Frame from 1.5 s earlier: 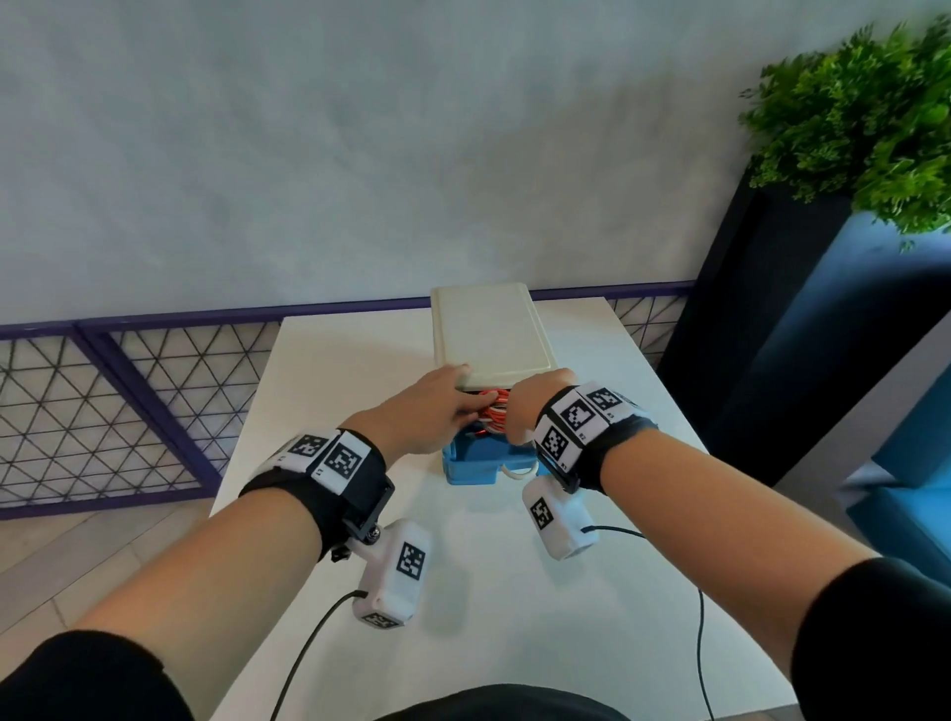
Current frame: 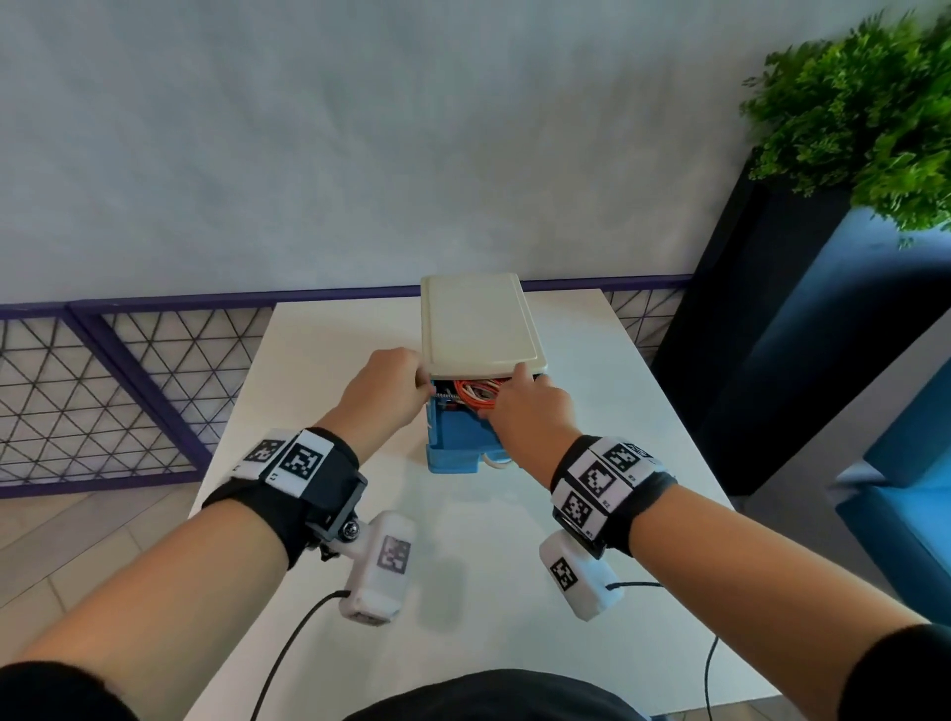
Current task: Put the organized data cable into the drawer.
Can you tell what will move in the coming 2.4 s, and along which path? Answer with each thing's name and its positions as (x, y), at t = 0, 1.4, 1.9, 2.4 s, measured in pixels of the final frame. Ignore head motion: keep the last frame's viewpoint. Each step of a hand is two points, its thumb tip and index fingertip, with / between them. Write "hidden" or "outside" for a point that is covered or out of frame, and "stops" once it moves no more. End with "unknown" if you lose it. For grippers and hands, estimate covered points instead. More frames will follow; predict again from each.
blue plastic drawer: (468, 430) (488, 428) (487, 411) (484, 383)
left hand: (433, 384)/(427, 394) (488, 459)/(483, 361) (483, 435)/(473, 374) (460, 372)/(471, 368)
right hand: (497, 410)/(516, 386) (506, 401)/(504, 402) (504, 377)/(507, 349) (502, 354)/(505, 358)

